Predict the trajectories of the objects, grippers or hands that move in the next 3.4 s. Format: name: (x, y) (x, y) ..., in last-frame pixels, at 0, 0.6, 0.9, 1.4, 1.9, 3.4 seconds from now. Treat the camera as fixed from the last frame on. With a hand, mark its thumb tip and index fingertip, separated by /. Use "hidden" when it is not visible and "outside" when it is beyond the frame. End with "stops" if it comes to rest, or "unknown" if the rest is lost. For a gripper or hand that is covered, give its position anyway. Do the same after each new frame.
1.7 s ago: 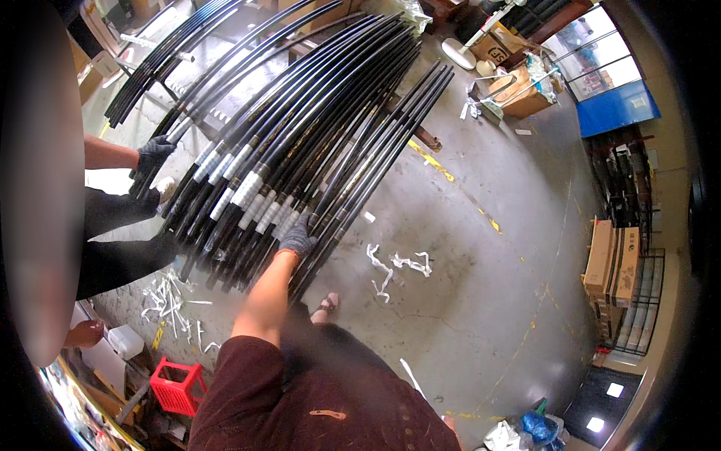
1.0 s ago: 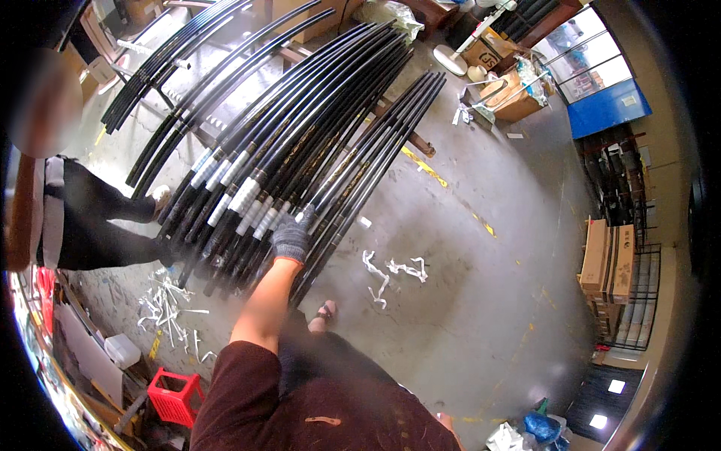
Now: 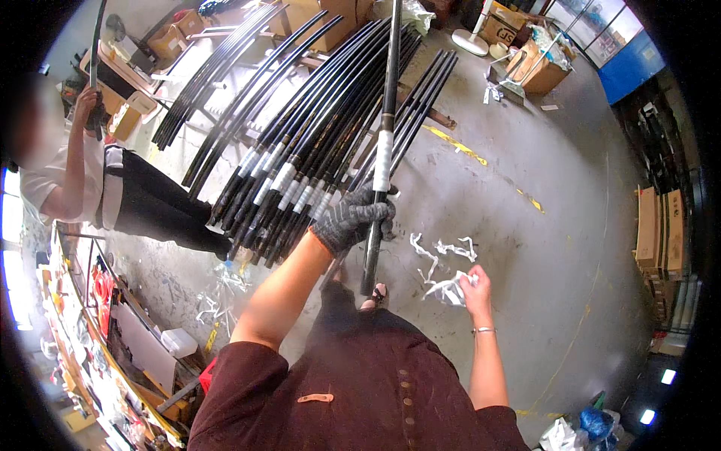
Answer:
black fishing rod section: (388, 124) (422, 110) (422, 104) (424, 103) (428, 96) (468, 100)
bunch of white tape strips: (451, 289) (408, 295) (435, 276) (441, 285) (442, 290) (482, 256)
left hand: (386, 209)/(395, 194) (430, 205)/(442, 165) (440, 230)/(441, 191) (437, 237)/(452, 189) (444, 232)/(438, 185) (429, 235)/(439, 180)
right hand: (462, 277)/(470, 280) (403, 289)/(410, 271) (420, 281)/(434, 261) (434, 281)/(432, 266) (437, 276)/(443, 273) (475, 238)/(488, 212)

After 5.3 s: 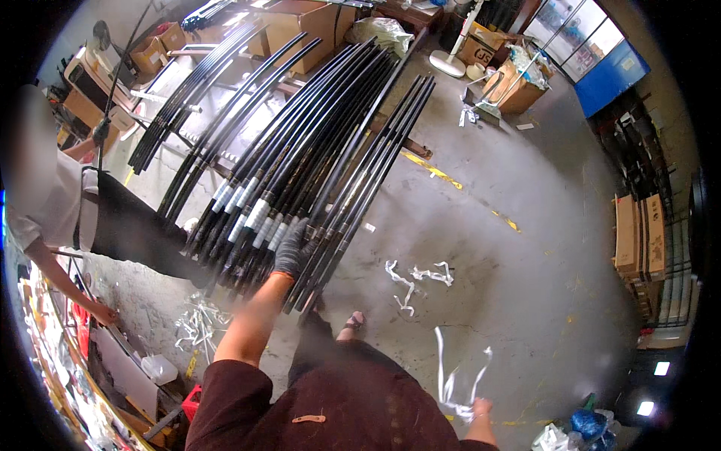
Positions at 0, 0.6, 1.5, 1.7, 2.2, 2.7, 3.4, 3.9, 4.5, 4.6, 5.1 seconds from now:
black fishing rod section: (340, 165) (346, 183) hidden hidden hidden hidden hidden hidden hidden hidden hidden
black fishing rod section: hidden hidden hidden (322, 211) (322, 209) (348, 185) (322, 86) (250, 97) (395, 125) (438, 135) (482, 167)
bunch of white tape strips: (460, 395) (458, 407) (449, 397) (454, 399) (465, 377) (442, 343) (415, 291) (462, 298) (452, 291) (446, 287) (435, 301)
left hand: (319, 243)/(312, 224) (322, 242)/(318, 224) (284, 292)/(275, 282) (274, 310)/(265, 313) (276, 309)/(270, 305) (313, 296)/(316, 287) (356, 313)/(366, 257) (302, 254)/(305, 226) (350, 260)/(376, 237) (380, 273)/(402, 243) (425, 288)/(429, 254)
right hand: (481, 406)/(483, 407) (474, 422)/(473, 426) (463, 408)/(463, 409) (469, 400)/(470, 402) (477, 370)/(478, 372) (461, 329)/(465, 331) (444, 267)/(452, 268) (501, 281)/(502, 286) (461, 269)/(466, 259) (452, 269)/(456, 258) (436, 280)/(443, 268)

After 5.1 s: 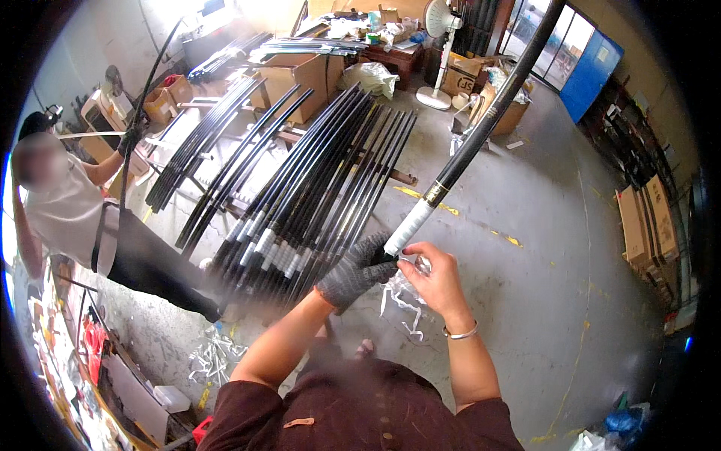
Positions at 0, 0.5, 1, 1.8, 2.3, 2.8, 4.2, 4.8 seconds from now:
black fishing rod section: (448, 176) (434, 175) (424, 161) (371, 176) (330, 204) (298, 204) hidden hidden
black fishing rod section: hidden hidden hidden hidden hidden hidden (314, 238) (317, 194)
bunch of white tape strips: (406, 282) (405, 291) (407, 280) (424, 265) (488, 335) (488, 386) (442, 278) (433, 279)
left hand: (395, 272)/(397, 245) (406, 260)/(402, 235) (408, 260)/(404, 236) (355, 276)/(373, 238) (320, 263)/(331, 231) (285, 257)/(278, 237) (291, 297)/(283, 282) (303, 260)/(313, 252)
right hand: (403, 262)/(408, 253) (411, 265)/(416, 259) (406, 251)/(409, 249) (463, 244)/(466, 244) (516, 318)/(521, 320) (500, 375)/(506, 376) (445, 267)/(450, 265) (445, 274)/(449, 249)

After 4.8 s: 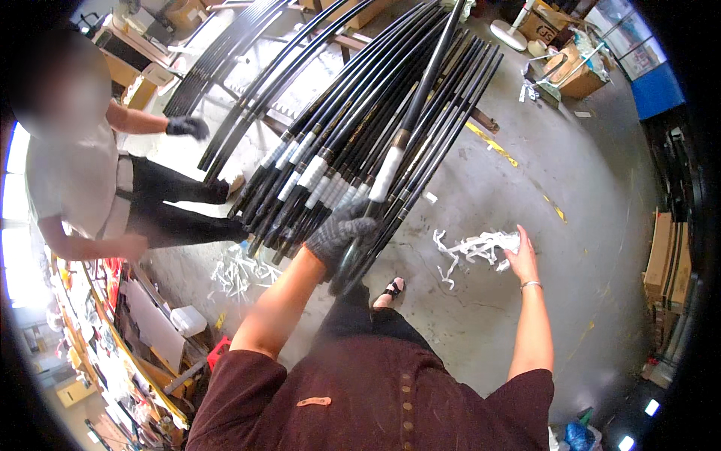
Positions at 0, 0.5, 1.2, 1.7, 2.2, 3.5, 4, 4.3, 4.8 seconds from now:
black fishing rod section: (403, 133) (553, 136) (573, 123) (599, 133) (579, 155) (600, 201) (587, 182) (575, 166) (429, 159)
bunch of white tape strips: (490, 244) (472, 249) stops
white tape strip with clear film: hidden hidden hidden hidden hidden hidden (526, 295) (532, 273) (572, 271)
left hand: (375, 225)/(384, 208) (512, 253)/(521, 212) (520, 286)/(529, 245) (518, 292)/(530, 246) (490, 302)/(509, 260) (510, 295)/(522, 255) (519, 311)/(536, 256) (524, 298)/(533, 232) (393, 264)/(415, 208)
right hand: (511, 251)/(523, 225) (463, 300)/(461, 282) (508, 300)/(511, 299) (496, 291)/(497, 295) (513, 250)/(514, 257) (533, 284)/(539, 266) (532, 304)/(535, 299) (521, 288)/(531, 275) (574, 282)/(578, 284)

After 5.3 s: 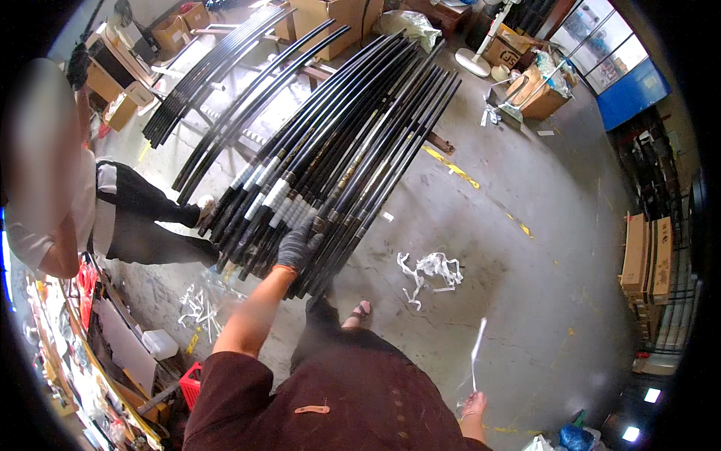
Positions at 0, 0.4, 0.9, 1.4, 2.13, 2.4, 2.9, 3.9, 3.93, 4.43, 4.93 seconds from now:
black fishing rod section: (353, 169) (372, 168) (359, 180) hidden hidden hidden hidden hidden hidden hidden hidden
black fishing rod section: hidden hidden hidden (342, 191) (336, 178) (350, 170) (464, 131) (507, 126) (505, 123) (500, 116) (451, 112)
white tape strip with clear film: (475, 355) (454, 393) (469, 389) (463, 375) (451, 363) (451, 362) (446, 340) (439, 338) (439, 338) (462, 306) (437, 303)
left hand: (319, 235)/(314, 212) (350, 232)/(343, 210) (341, 232)/(345, 216) (278, 286)/(276, 292) (278, 261)/(283, 259) (298, 269)/(307, 266) (417, 266)/(424, 238) (486, 283)/(489, 240) (486, 282)/(488, 240) (483, 277)/(482, 233) (432, 286)/(440, 256)
right hand: (479, 392)/(478, 392) (491, 400)/(491, 400) (494, 391)/(493, 390) (496, 375)/(498, 376) (475, 358)/(474, 365) (471, 351)/(470, 357) (458, 312)/(461, 308) (452, 302)/(456, 295) (454, 301)/(458, 294) (450, 300)/(457, 305) (440, 261)/(447, 272)

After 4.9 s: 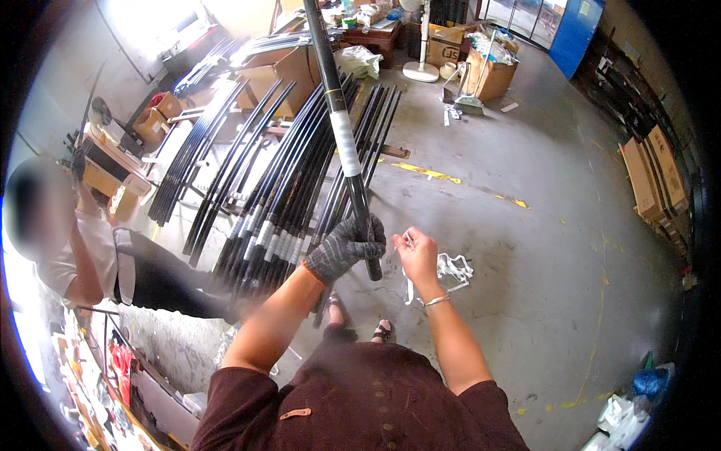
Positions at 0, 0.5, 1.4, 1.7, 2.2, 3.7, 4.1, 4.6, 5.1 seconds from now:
black fishing rod section: (338, 115) (337, 135) (385, 136) (394, 136) (360, 134) (332, 193) (318, 216) hidden hidden
black fishing rod section: hidden hidden hidden hidden hidden hidden (307, 219) (312, 219) (309, 204)
white tape strip with clear film: (408, 276) (434, 259) (447, 225) (391, 217) (412, 214) (480, 383) (468, 365) (465, 342) (453, 346)
left hand: (379, 252)/(381, 227) (344, 267)/(350, 239) (367, 239)/(367, 206) (376, 231)/(373, 204) (373, 230)/(380, 197) (321, 249)/(312, 237) (315, 271)/(306, 261) (281, 306)/(287, 308) (285, 289)/(284, 283)
right hand: (395, 237)/(407, 246) (435, 216)/(440, 218) (431, 226)/(433, 210) (379, 218)/(385, 215) (387, 221)/(394, 219) (506, 380)/(511, 378) (497, 367)/(502, 365) (491, 349)/(492, 348) (475, 355)/(477, 355)

